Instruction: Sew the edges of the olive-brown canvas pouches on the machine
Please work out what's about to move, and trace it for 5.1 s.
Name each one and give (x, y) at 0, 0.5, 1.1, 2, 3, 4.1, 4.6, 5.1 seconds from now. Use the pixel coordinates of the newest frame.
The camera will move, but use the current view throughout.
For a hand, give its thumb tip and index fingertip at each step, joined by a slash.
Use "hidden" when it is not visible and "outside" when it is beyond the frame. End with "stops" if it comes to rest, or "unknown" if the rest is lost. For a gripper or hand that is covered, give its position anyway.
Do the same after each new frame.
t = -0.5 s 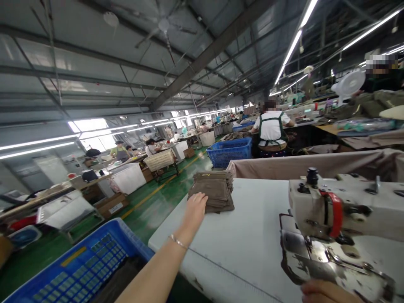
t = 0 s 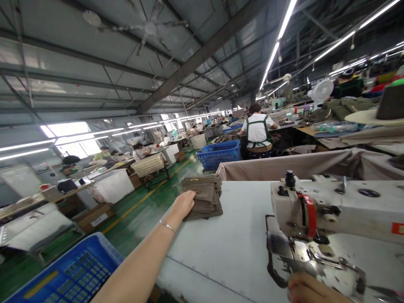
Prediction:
olive-brown canvas pouch: (201, 194) (218, 211) outside outside (257, 253) (265, 247) stops
left hand: (199, 201)/(198, 195) (228, 236)/(224, 227) (258, 280)/(259, 278) outside/(271, 298) unknown

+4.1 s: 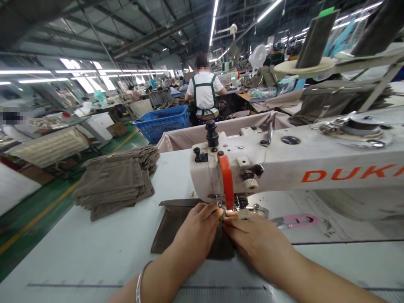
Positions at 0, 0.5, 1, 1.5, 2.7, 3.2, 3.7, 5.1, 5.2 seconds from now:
olive-brown canvas pouch: (188, 229) (189, 228) (188, 230) (188, 233) (189, 228) (189, 228) (189, 216) (188, 213) (187, 212)
left hand: (218, 222)/(228, 218) (217, 222)/(227, 217) (216, 225)/(227, 218) (216, 226)/(227, 219) (214, 246)/(230, 229) (220, 244)/(232, 232) (221, 238)/(230, 231) (216, 220)/(223, 223) (215, 220)/(223, 222)
right hand: (232, 235)/(223, 230) (232, 233)/(222, 230) (232, 236)/(223, 233) (233, 238)/(225, 236) (247, 218)/(242, 219) (235, 263)/(233, 265) (239, 254)/(228, 254) (248, 231)/(244, 229) (239, 226)/(231, 225)

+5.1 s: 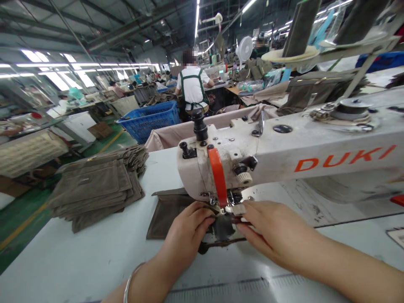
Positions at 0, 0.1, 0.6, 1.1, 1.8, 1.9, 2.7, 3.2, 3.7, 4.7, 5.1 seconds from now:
olive-brown canvas pouch: (182, 212) (181, 211) (179, 212) (180, 212) (182, 213) (182, 213) (184, 209) (185, 207) (185, 207) (181, 199) (180, 194)
pink thread snips: hidden hidden hidden hidden (258, 203) (261, 204) (279, 210) stops
left hand: (211, 217)/(218, 219) (210, 217)/(219, 218) (210, 218)/(219, 218) (212, 221)/(221, 219) (211, 229)/(211, 233) (211, 227)/(215, 224) (218, 233)/(227, 229) (218, 228)/(225, 228) (219, 229)/(226, 230) (215, 217)/(222, 217) (210, 208)/(219, 207)
right hand: (244, 225)/(240, 223) (235, 221)/(227, 220) (234, 217)/(225, 219) (235, 222)/(224, 221) (253, 207)/(249, 202) (249, 222)/(244, 217) (235, 243)/(223, 240) (237, 242)/(223, 238) (240, 243)/(232, 244) (235, 229)/(220, 219) (234, 226)/(225, 221)

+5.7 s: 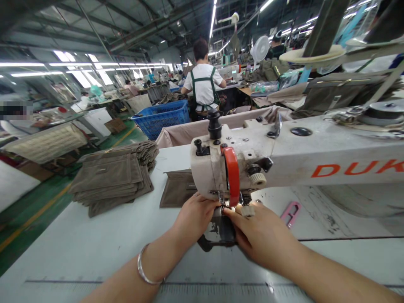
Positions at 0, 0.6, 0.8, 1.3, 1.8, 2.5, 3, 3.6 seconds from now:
olive-brown canvas pouch: (187, 191) (178, 230) (187, 257) (200, 268) (205, 253) (204, 247) (208, 258) (209, 253)
left hand: (214, 206)/(223, 205) (205, 229)/(226, 217) (209, 222)/(225, 218) (214, 224)/(227, 228) (191, 236)/(183, 222) unknown
right hand: (238, 226)/(230, 222) (239, 230)/(227, 222) (235, 237)/(219, 221) (238, 236)/(223, 223) (239, 237)/(228, 231) (229, 246)/(224, 241) (236, 274)/(241, 277) outside

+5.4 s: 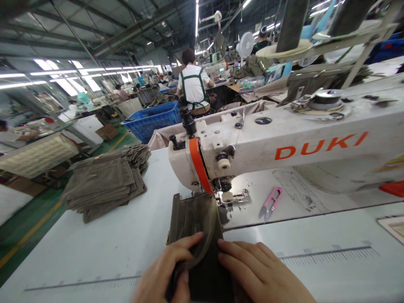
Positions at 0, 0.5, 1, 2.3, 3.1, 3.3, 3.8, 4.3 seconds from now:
olive-brown canvas pouch: (197, 234) (196, 227) (195, 223) (195, 223) (190, 196) (186, 189) (182, 181) (182, 180)
left hand: (185, 268)/(204, 246) (203, 263)/(221, 246) (214, 264)/(224, 250) (215, 269)/(227, 269) (208, 220)/(219, 220) (208, 212)/(217, 212) (205, 199)/(213, 198) (206, 199)/(213, 200)
right hand: (233, 276)/(221, 260) (236, 279)/(227, 278) unknown

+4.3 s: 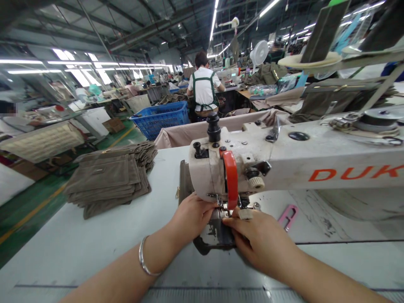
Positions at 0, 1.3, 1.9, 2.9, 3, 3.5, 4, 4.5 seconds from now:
olive-brown canvas pouch: (189, 185) (186, 236) (186, 218) (184, 193) (184, 193) (184, 207) (183, 202) (183, 201)
left hand: (213, 209)/(220, 210) (222, 269)/(232, 251) (220, 238)/(227, 226) (211, 219)/(217, 216) (213, 219)/(219, 217) (221, 222)/(226, 223) (219, 216)/(224, 216) (218, 215)/(224, 214)
right hand: (238, 231)/(223, 224) (242, 242)/(228, 244) (244, 231)/(231, 231) (242, 218)/(239, 219) (240, 219)/(242, 224) (236, 224)/(224, 219) (235, 218)/(223, 215) (235, 217)/(224, 214)

